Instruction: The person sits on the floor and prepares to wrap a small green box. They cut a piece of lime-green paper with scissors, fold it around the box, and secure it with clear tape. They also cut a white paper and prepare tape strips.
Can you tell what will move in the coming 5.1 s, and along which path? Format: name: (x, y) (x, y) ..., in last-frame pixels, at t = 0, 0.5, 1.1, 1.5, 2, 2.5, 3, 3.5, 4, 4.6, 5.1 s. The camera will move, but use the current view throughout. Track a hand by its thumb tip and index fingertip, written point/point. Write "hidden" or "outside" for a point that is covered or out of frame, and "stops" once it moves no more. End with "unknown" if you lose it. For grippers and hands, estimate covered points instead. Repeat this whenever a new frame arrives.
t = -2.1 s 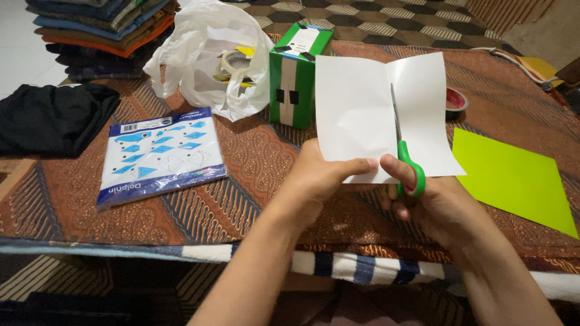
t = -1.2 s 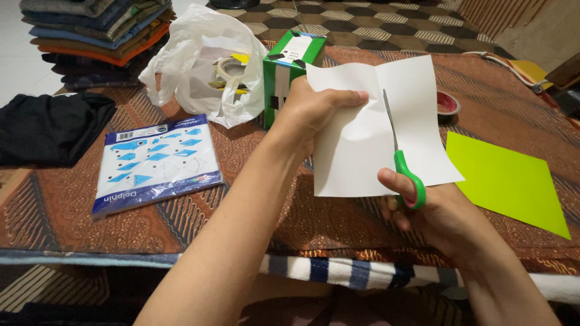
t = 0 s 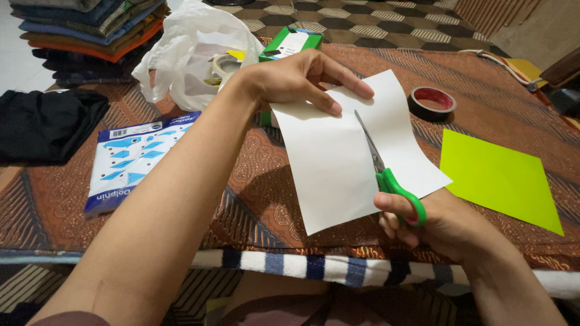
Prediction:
green-handled scissors: (384, 175) (381, 173) (378, 169) (376, 169) (374, 170) (375, 171) (451, 112) (437, 116) (414, 122) stops
small green box: (290, 47) (290, 47) (290, 47) (290, 47) (290, 47) (290, 47) (290, 47) (290, 47) (290, 47) (290, 47) (286, 61)
narrow lime-green paper strip with white back: (397, 136) (395, 140) (391, 143) (390, 144) (389, 145) (389, 145) (358, 117) (367, 71) (347, 112) (370, 138) (395, 124)
wider white paper piece with lime-green back: (330, 161) (330, 164) (327, 167) (325, 171) (323, 167) (327, 168) (340, 182) (378, 140) (469, 129) (524, 229) (524, 229)
left hand: (338, 117)/(371, 93) (341, 125)/(374, 102) (341, 135)/(378, 111) (340, 137)/(378, 113) (341, 143)/(379, 118) (340, 139)/(374, 112) (351, 141)/(350, 100) (370, 111)/(360, 64) (340, 128)/(333, 102) (363, 156)/(369, 141) (311, 78)/(248, 35)
right hand: (378, 196)/(388, 211) (375, 195)/(383, 207) (374, 191)/(371, 192) (373, 189)/(370, 198) (367, 191)/(384, 218) (364, 196)/(383, 211) (459, 129)/(464, 133) (417, 106)/(384, 115) (502, 132)/(522, 117) (379, 160)/(377, 125) (399, 123)/(398, 119)

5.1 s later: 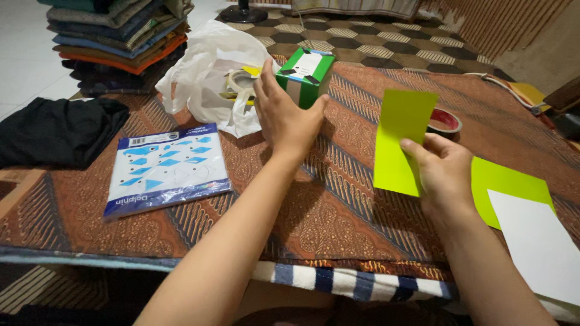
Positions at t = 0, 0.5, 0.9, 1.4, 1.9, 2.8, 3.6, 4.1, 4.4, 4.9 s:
small green box: (304, 81) (355, 125) (340, 155) (336, 167) (336, 168) (341, 169) (345, 167) (348, 168) (349, 165) (356, 146)
narrow lime-green paper strip with white back: (401, 140) (458, 60) (393, 78) (367, 93) (358, 97) (351, 105) (352, 110) (355, 112) (359, 109) (355, 106)
left hand: (323, 95)/(266, 55) (365, 153)/(323, 95) (377, 160)/(318, 97) (361, 180)/(348, 130) (359, 180)/(350, 137) (362, 178)/(353, 142) (362, 179)/(351, 144) (361, 179)/(351, 144) (363, 178)/(353, 143) (332, 155)/(323, 121)
right hand: (406, 140)/(404, 136) (446, 76)/(442, 77) (405, 79)/(413, 85) (397, 93)/(407, 101) (392, 94)/(403, 102) (392, 97)/(409, 96) (392, 99)/(412, 95) (396, 99)/(417, 93) (398, 98)/(420, 92) (398, 101)/(422, 92)

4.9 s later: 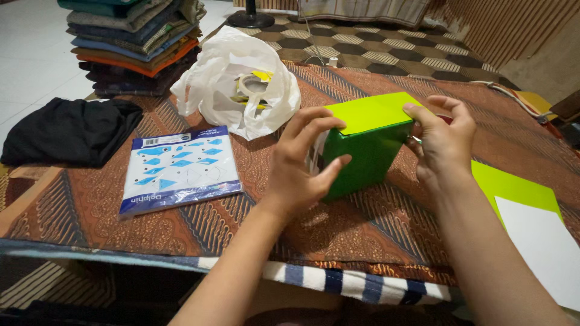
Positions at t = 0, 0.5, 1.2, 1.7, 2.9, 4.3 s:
small green box: (366, 150) (364, 151) (355, 144) (355, 144) (349, 144) (367, 121)
narrow lime-green paper strip with white back: (373, 111) (365, 113) (416, 118) (419, 160) stops
white tape roll: (252, 84) (252, 84) (252, 84) hidden hidden (302, 154)
left hand: (345, 158)/(338, 125) (342, 159)/(337, 129) (236, 103)/(237, 91) (249, 92)/(259, 81) (262, 75)/(250, 76) (266, 161)/(278, 173)
right hand: (408, 108)/(431, 99) (410, 109)/(411, 115) (441, 139)/(447, 133) (439, 160)/(453, 148) (361, 162)/(356, 95) (333, 167)/(337, 149)

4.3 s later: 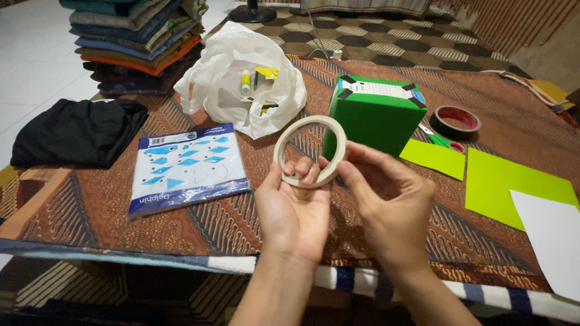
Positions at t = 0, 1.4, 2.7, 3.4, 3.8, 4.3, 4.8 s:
white tape roll: (310, 151) (355, 186) (339, 157) (342, 158) (340, 153) (330, 156) (323, 180)
left hand: (273, 158)/(286, 171) (359, 200)/(364, 176) (361, 184)/(361, 177) (367, 181)/(366, 175) (368, 180)/(364, 174) (357, 174)/(353, 171) (347, 166)/(347, 160)
right hand: (343, 164)/(346, 145) (353, 184)/(351, 190) (370, 182)/(378, 162) (379, 177)/(382, 151) (377, 170)/(381, 154) (372, 163)/(372, 154) (371, 161)/(371, 157)

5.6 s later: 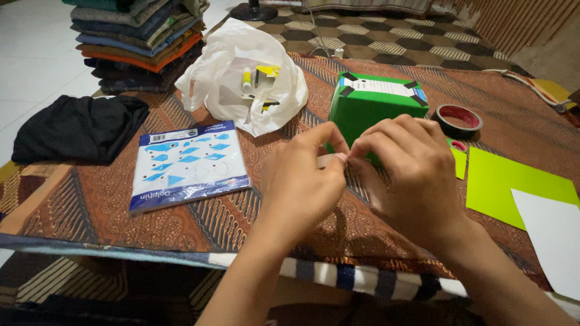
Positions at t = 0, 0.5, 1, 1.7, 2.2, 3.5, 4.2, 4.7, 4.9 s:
small green box: (377, 104) (377, 104) (377, 104) (370, 125) (380, 121) (364, 107) stops
narrow lime-green paper strip with white back: (459, 163) (459, 163) (459, 163) (459, 163) (459, 163) (488, 149) (405, 200) (369, 201) (361, 203)
white tape roll: (322, 163) (290, 150) (288, 173) stops
small piece of tape: hidden (396, 87) (369, 77) (402, 72) hidden (519, 98) (420, 164) (362, 203) (359, 207)
left hand: (340, 156)/(339, 154) (312, 159)/(322, 138) (343, 131)/(312, 65) (366, 119)/(328, 66) (366, 148)/(324, 73) (364, 152)/(354, 135) (373, 230)/(372, 209) (347, 230)/(346, 211) (348, 229)/(348, 214)
right hand: (352, 159)/(360, 154) (406, 86)/(400, 85) (375, 75)/(384, 25) (418, 73)/(422, 33) (426, 171)/(444, 94) (501, 147)/outside (434, 184)/(473, 102) (370, 202)/(368, 194) (365, 205)/(366, 185)

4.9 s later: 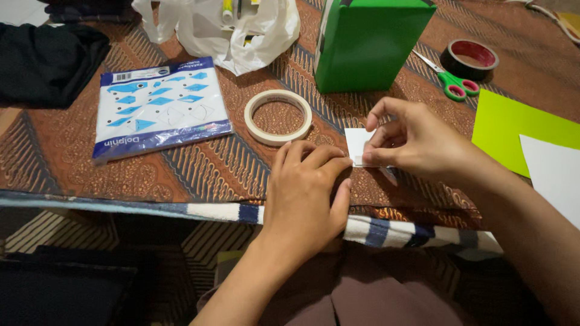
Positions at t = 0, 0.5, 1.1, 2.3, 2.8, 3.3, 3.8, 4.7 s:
narrow lime-green paper strip with white back: (370, 148) (364, 147) (361, 144) (381, 154) (375, 152) (427, 153) stops
white tape roll: (278, 117) (278, 117) (278, 117) (278, 117) (278, 117) (280, 118) (284, 116) (295, 120)
left hand: (347, 183)/(347, 165) (345, 182)/(348, 168) (346, 185)/(348, 163) (339, 187)/(347, 167) (343, 181)/(343, 176) (302, 142)/(297, 125) (305, 129)/(295, 120) (310, 114)/(305, 119)
right hand: (365, 157)/(369, 133) (359, 158)/(368, 129) (356, 157)/(368, 128) (373, 163)/(385, 126) (365, 165)/(391, 153) (337, 142)/(337, 107) (324, 122)/(325, 117) (463, 87)/(467, 77)

